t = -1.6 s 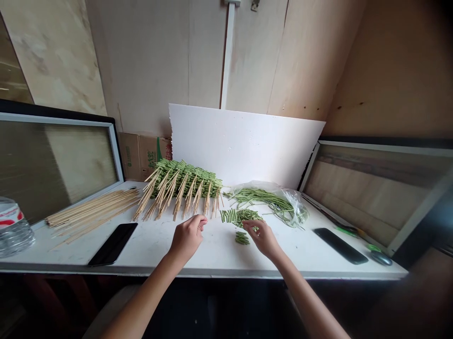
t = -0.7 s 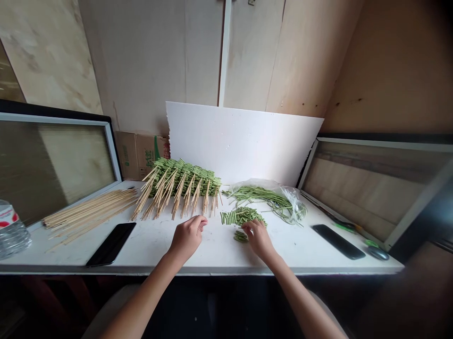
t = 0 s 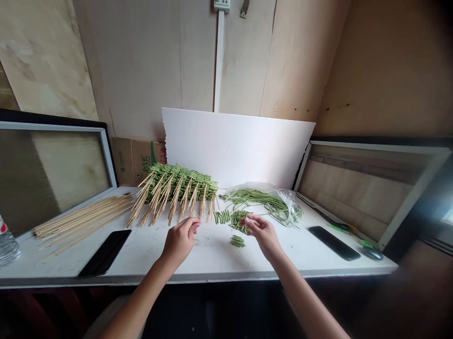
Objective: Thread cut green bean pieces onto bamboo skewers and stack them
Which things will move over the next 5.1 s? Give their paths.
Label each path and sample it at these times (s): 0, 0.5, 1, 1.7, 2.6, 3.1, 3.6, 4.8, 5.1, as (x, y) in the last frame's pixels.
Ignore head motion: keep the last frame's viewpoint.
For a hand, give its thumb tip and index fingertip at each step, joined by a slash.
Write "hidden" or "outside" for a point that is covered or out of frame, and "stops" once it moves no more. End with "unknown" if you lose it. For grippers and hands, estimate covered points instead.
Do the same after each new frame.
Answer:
cut green bean piece: hidden hidden hidden hidden hidden (239, 236) (244, 221) stops
right hand: (246, 220)/(246, 215) (252, 215)/(247, 216) (251, 215)/(246, 216) (248, 216)/(244, 217) (237, 228)/(234, 228) (240, 236)/(236, 233) (247, 218)/(245, 219) stops

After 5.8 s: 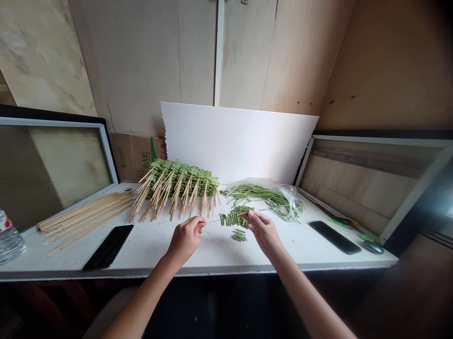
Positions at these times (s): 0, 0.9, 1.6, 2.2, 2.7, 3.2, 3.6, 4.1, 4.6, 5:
cut green bean piece: hidden hidden hidden hidden hidden hidden hidden (244, 231) (247, 217) (250, 212)
left hand: (198, 224)/(204, 226) (195, 227)/(204, 227) (201, 226)/(210, 227) (201, 230)/(210, 233) (203, 234)/(211, 238) (201, 226)/(208, 230) (199, 227)/(206, 230) (199, 226)/(204, 229) (200, 224)/(204, 229) (203, 226)/(207, 232)
right hand: (249, 213)/(247, 213) (246, 215)/(242, 215) (250, 213)/(246, 213) (249, 213)/(244, 214) (245, 216)/(242, 214) (238, 220)/(240, 216) (241, 217)/(238, 215) (244, 229)/(242, 232) (246, 217)/(242, 216) (253, 210)/(249, 210)

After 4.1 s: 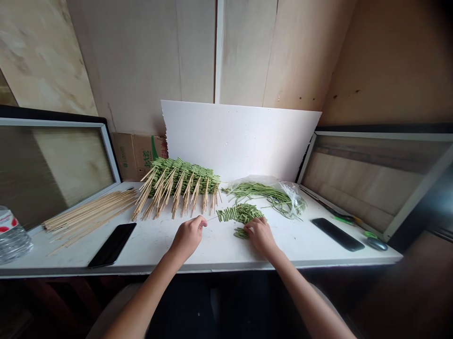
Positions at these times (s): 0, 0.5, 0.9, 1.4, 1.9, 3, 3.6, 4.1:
cut green bean piece: (246, 229) (248, 215) (252, 210) (251, 211) (249, 213) (248, 214) (248, 216) (245, 217)
right hand: (245, 227)/(244, 230) (248, 215)/(243, 214) (255, 208)/(250, 208) (256, 207)/(252, 206) (252, 210)/(250, 207) (252, 209)/(249, 209) (250, 211)/(247, 212) (247, 214)/(245, 216)

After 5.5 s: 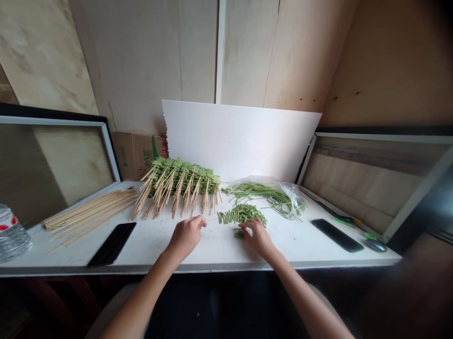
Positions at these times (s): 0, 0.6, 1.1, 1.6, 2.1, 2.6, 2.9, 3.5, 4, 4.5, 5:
cut green bean piece: hidden hidden (239, 242) (250, 214) (247, 216) stops
right hand: (243, 228)/(238, 227) (240, 232)/(236, 233) (238, 245)/(239, 243) (252, 211)/(247, 213) (251, 212)/(246, 213) (251, 211)/(246, 213) (251, 212)/(246, 213) (249, 212)/(246, 211) (249, 213)/(246, 214) (248, 214)/(245, 215) (246, 215)/(243, 215)

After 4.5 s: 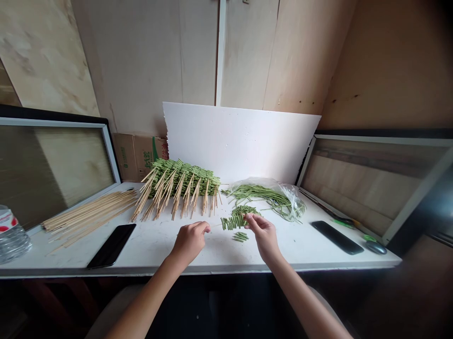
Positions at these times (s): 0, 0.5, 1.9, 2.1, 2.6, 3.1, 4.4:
right hand: (247, 216)/(244, 217) (245, 217)/(242, 217) (253, 216)/(249, 215) (255, 212)/(251, 213) (253, 213)/(249, 213) (251, 215)/(248, 215) (243, 234)/(243, 237)

